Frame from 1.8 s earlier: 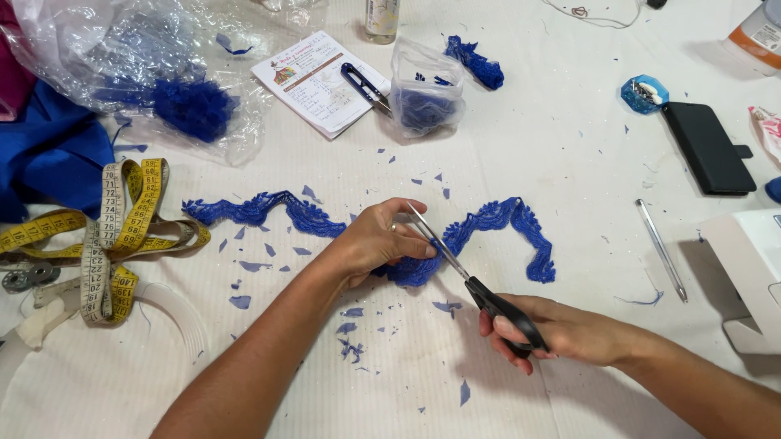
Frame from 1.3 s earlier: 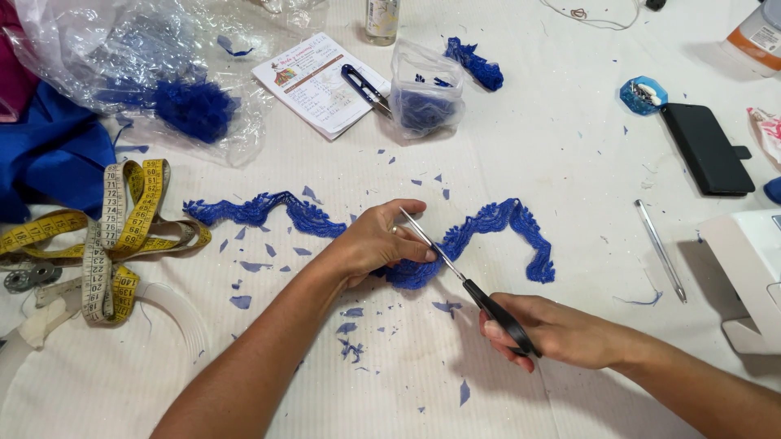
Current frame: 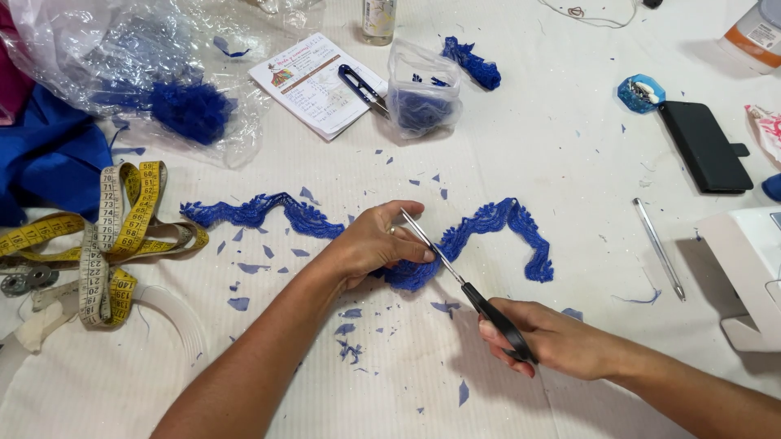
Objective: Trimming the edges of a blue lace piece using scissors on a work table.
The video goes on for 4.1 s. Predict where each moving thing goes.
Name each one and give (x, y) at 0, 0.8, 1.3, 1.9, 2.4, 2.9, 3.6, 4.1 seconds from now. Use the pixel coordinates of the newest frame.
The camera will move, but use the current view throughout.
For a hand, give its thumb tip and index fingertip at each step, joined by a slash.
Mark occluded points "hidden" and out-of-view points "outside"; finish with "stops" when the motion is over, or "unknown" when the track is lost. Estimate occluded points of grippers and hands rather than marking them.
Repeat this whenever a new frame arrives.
blue lace strip: (406, 272) (407, 273) (407, 273) (404, 266) (402, 266) (405, 273) (370, 308) (365, 311)
black-handled scissors: (471, 291) (470, 290) (469, 290) (516, 318) (536, 363) (467, 356) (418, 345) (415, 340)
left hand: (430, 260)/(425, 211) (431, 259)/(428, 213) (430, 259)/(427, 212) (396, 237)/(401, 197) (370, 264)/(385, 247) (389, 273)/(389, 269) (375, 295)/(353, 274) (375, 300)/(350, 272)
right hand: (494, 342)/(507, 343) (477, 331)/(499, 343) (481, 334)/(497, 343) (542, 347)/(531, 379) (562, 393)/(550, 420) (503, 379)/(475, 423) (427, 383)/(430, 415) (423, 381)/(430, 405)

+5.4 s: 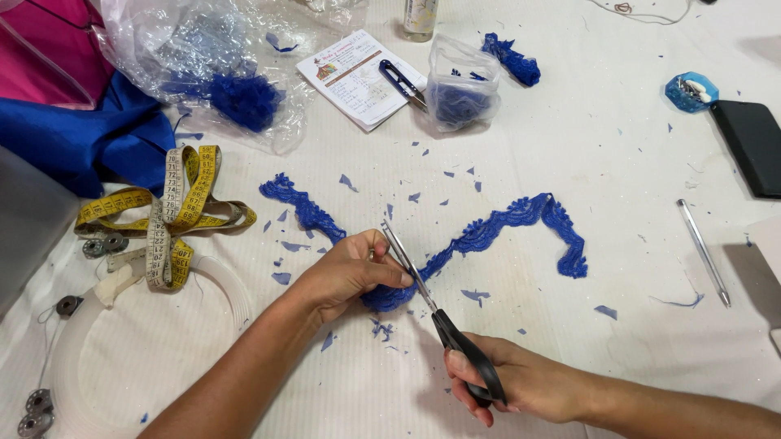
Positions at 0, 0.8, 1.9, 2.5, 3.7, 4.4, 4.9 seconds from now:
blue lace strip: (397, 294) (396, 295) (418, 271) (414, 257) (418, 255) (406, 259) (396, 260)
black-handled scissors: (443, 322) (444, 323) (652, 277) (620, 191) (628, 196) (628, 196) (643, 179)
left hand: (406, 284)/(380, 254) (406, 285)/(381, 255) (399, 287)/(389, 263) (356, 246)/(358, 231) (224, 112)/(211, 101) (221, 108)/(207, 86) (218, 116)/(206, 93)
right hand: (450, 367)/(470, 379) (453, 369)/(474, 380) (639, 323)/(647, 324) (619, 226)/(629, 217) (660, 144)/(652, 139) (618, 163)/(623, 164) (635, 181)/(638, 181)

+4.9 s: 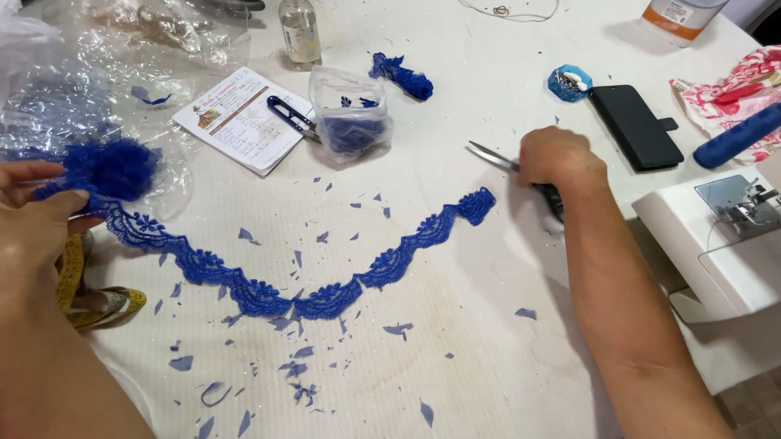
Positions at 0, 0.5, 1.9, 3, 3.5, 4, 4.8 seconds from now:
blue lace strip: (325, 300) (325, 302) (331, 275) (326, 281) (311, 275) (297, 271) (263, 320)
black-handled scissors: (535, 178) (551, 189) stops
left hand: (80, 190)/(58, 169) (76, 188)/(52, 167) (68, 205)/(55, 191) (68, 193)/(50, 176) (295, 171)/(277, 141) (208, 156)/(208, 112) (245, 256)/(235, 251)
right hand: (531, 180)/(535, 177) (490, 207)/(480, 208) (472, 138)/(483, 120) (488, 117)/(480, 113) (307, 250)/(308, 165) (302, 199)/(275, 191) (308, 235)/(271, 223)

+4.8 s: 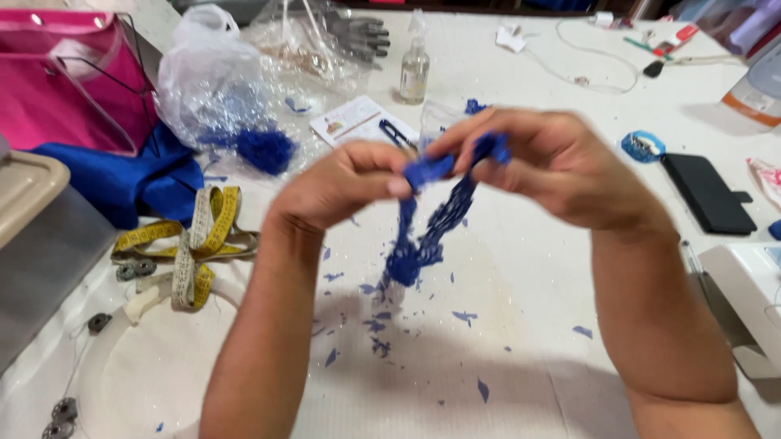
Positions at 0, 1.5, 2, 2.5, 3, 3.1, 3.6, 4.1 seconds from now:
blue lace strip: (421, 232) (419, 264) (415, 255) (393, 243) (403, 274) (403, 281) (411, 281) (427, 282)
left hand: (411, 194)/(408, 188) (258, 153)/(240, 155) (259, 159)/(248, 155) (260, 163)/(250, 157) (267, 182)/(261, 176) (272, 195)/(267, 189) (238, 204)/(236, 199) (335, 291)/(375, 279)
right hand: (476, 172)/(451, 164) (577, 152)/(573, 153) (555, 167)/(576, 142) (405, 273)/(394, 258) (439, 296)/(422, 282) (440, 301)/(422, 290) (439, 299)/(423, 286) (458, 300)/(450, 292)

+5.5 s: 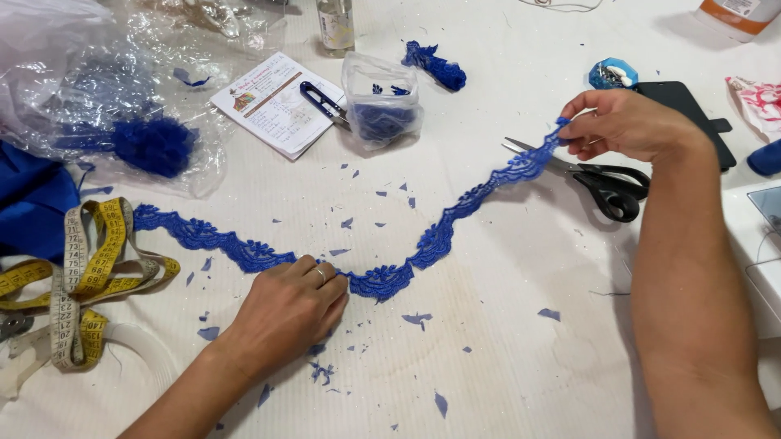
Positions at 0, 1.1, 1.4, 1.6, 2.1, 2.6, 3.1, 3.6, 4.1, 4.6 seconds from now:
blue lace strip: (378, 282) (397, 280) (398, 283) (397, 284) (388, 282) (378, 285) (385, 280) stops
left hand: (348, 290)/(335, 293) (381, 291)/(374, 298) (373, 294)/(372, 294) (382, 295)/(380, 296) (411, 326)/(387, 293) (424, 383)/(401, 317) (388, 309)/(378, 307) (392, 328)/(385, 302) (332, 295)/(327, 296) (313, 305)/(314, 295)
right hand: (560, 134)/(563, 124) (573, 141)/(568, 131) (631, 140)/(614, 122) (573, 157)/(569, 141) (561, 150)/(562, 136) (551, 151)/(560, 139) (544, 149)/(562, 135) (550, 147)/(552, 151) (541, 151)/(555, 142) (544, 125)/(581, 73)

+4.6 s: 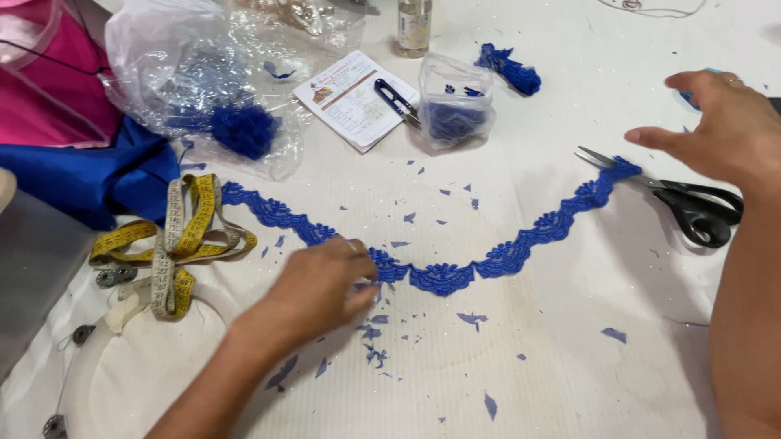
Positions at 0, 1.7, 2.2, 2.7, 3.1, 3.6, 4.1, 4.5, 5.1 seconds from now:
yellow and white measuring tape: (174, 241) (168, 255) (160, 248) (150, 241) (141, 251) stops
small blue fabric scrap: (614, 334) (614, 334) (614, 334) (591, 329) (469, 315) (487, 411) (523, 345) (480, 337) (362, 338)
left hand: (374, 290)/(374, 282) (166, 192)/(141, 215) unknown

